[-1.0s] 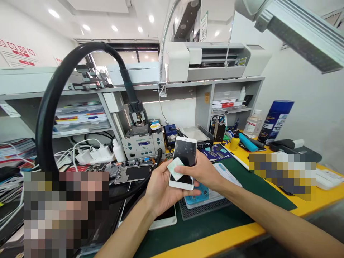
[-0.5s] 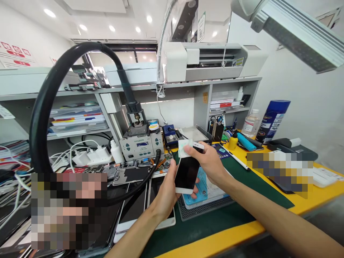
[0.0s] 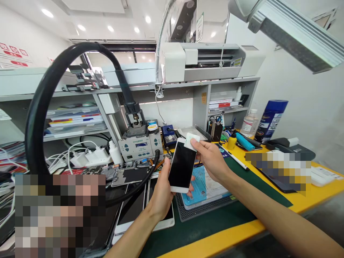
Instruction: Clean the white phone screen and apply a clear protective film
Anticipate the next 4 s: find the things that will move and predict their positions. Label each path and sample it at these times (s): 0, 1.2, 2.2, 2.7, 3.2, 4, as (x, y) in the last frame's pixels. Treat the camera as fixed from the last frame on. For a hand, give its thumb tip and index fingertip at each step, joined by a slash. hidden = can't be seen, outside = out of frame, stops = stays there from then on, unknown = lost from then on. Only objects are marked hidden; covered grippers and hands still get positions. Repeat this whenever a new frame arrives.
white smartphone: (182, 166) (164, 156) (161, 161) (160, 159) (164, 157) (178, 166)
small pale green cleaning cloth: (192, 141) (173, 170) (167, 178) (163, 181) (166, 178) (179, 151)
left hand: (171, 159)/(188, 161) (153, 153)/(165, 150) (151, 153)/(168, 153) (153, 152)/(170, 156) (162, 155)/(163, 149) (174, 167)/(175, 159)
right hand: (192, 140)/(191, 151) (175, 168)/(177, 189) (168, 179)/(184, 183) (166, 183)/(175, 167) (168, 178)/(175, 166) (182, 149)/(179, 154)

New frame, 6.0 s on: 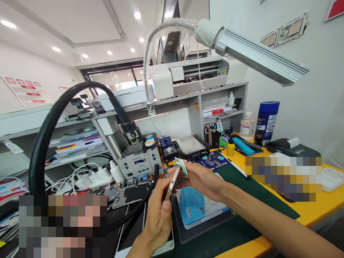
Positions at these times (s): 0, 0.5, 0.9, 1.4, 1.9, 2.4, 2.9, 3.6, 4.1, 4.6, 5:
white smartphone: (173, 183) (173, 184) (163, 188) (157, 182) (166, 192) (173, 188) (174, 189) (173, 187) (171, 188) (169, 190) (169, 190)
small pale green cleaning cloth: (181, 166) (181, 169) (184, 163) (194, 191) stops
left hand: (166, 200)/(172, 175) (164, 202)/(174, 178) (152, 181)/(172, 178) (146, 171)/(166, 171) (154, 190)/(175, 184) (161, 212)/(174, 184) (163, 208)/(175, 183) (163, 204)/(175, 184) unknown
right hand: (182, 159)/(170, 174) (180, 163)/(171, 181) (181, 161)/(179, 166) (192, 190)/(195, 188) (186, 178)/(181, 163) (192, 177)/(185, 171) (193, 177)/(188, 174) (194, 177)/(189, 175) (187, 171)/(185, 168) (184, 167)/(184, 166) (181, 168)/(180, 163)

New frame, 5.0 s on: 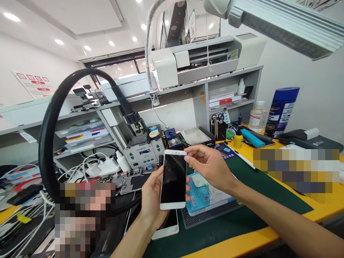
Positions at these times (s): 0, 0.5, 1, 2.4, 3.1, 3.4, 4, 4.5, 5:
white smartphone: (174, 179) (173, 178) (172, 177) (164, 173) (163, 172) (160, 171) (153, 167) stops
clear protective film: hidden hidden (173, 173) (200, 145) (222, 131) (205, 139) (194, 153) (192, 157) (193, 156)
left hand: (166, 167)/(182, 167) (165, 166)/(179, 163) (164, 165)/(180, 165) (157, 163)/(175, 164) (155, 164)/(171, 162) (153, 163)/(168, 161) (144, 161)/(159, 158) stops
right hand: (186, 158)/(185, 152) (186, 160)/(182, 157) (186, 162)/(181, 159) (206, 132)/(208, 129) (229, 118)/(226, 122) (216, 124)/(215, 126) (201, 148)/(198, 143) (196, 155)/(193, 151) (196, 151)/(194, 152)

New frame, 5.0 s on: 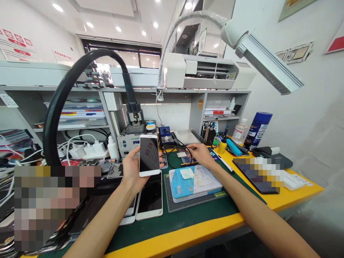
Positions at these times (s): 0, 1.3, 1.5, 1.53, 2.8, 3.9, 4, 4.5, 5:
white smartphone: (149, 156) (151, 156) (151, 155) (151, 155) (157, 158) (163, 163) (164, 164) (168, 168) (168, 168)
small pale green cleaning cloth: (187, 173) (187, 173) (187, 173) (187, 173) (175, 174) (173, 162) (175, 160) (189, 141) (177, 163)
left hand: (142, 148)/(156, 148) (145, 149)/(159, 149) (145, 149)/(159, 149) (145, 149)/(159, 149) (148, 150)/(163, 148) (157, 152)/(167, 150) (158, 153)/(169, 153) (163, 155)/(177, 158) (163, 155)/(175, 156)
right hand: (187, 149)/(185, 150) (192, 144)/(190, 142) (195, 139)/(195, 139) (196, 139)/(195, 140) (176, 170)/(173, 171) (173, 158)/(180, 162) (174, 156)/(181, 160) (189, 139)/(195, 144) (176, 161)/(185, 160)

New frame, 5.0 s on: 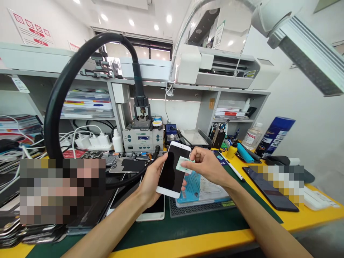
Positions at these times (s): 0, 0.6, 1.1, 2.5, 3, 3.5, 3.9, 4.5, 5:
white smartphone: (174, 169) (174, 170) (174, 171) (175, 171) (178, 177) (181, 183) (182, 182) (182, 180) (176, 172)
small pale green cleaning cloth: (184, 165) (197, 145) (185, 159) (195, 150) (191, 155) (188, 155) (187, 153) (189, 152) (194, 149)
left hand: (170, 155)/(182, 157) (170, 155)/(185, 160) (170, 155)/(184, 158) (171, 156)/(185, 162) (174, 158)/(189, 168) (179, 161)/(195, 173) (180, 162)/(194, 173) (178, 159)/(194, 170) (172, 155)/(188, 162)
right hand: (183, 163)/(193, 163) (198, 143)/(206, 147) (186, 159)/(190, 150) (194, 148)/(199, 158) (191, 153)/(193, 161) (189, 153)/(199, 163) (188, 151)/(195, 163) (191, 149)/(194, 161) (194, 147)/(192, 159)

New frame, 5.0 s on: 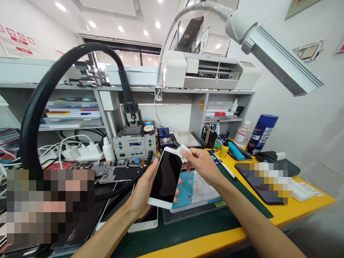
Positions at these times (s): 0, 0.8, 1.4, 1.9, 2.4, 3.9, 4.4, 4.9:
white smartphone: (166, 178) (164, 177) (162, 173) (161, 173) (158, 169) (158, 166) (165, 167) (169, 170)
small pale green cleaning cloth: (184, 153) (182, 156) (176, 166) (173, 173) (167, 189) (157, 189) (161, 181) (175, 159)
left hand: (162, 160)/(179, 165) (158, 160)/(175, 162) (156, 158)/(168, 158) (154, 158)/(165, 155) (150, 156)/(163, 156) (147, 156)/(165, 151) (149, 159)/(168, 154) (160, 168)/(172, 162)
right hand: (183, 150)/(183, 162) (182, 154)/(180, 161) (175, 166)/(172, 158) (170, 174)/(169, 164) (165, 196)/(164, 185) (153, 194)/(160, 174) (156, 182)/(163, 169) (172, 158)/(173, 158)

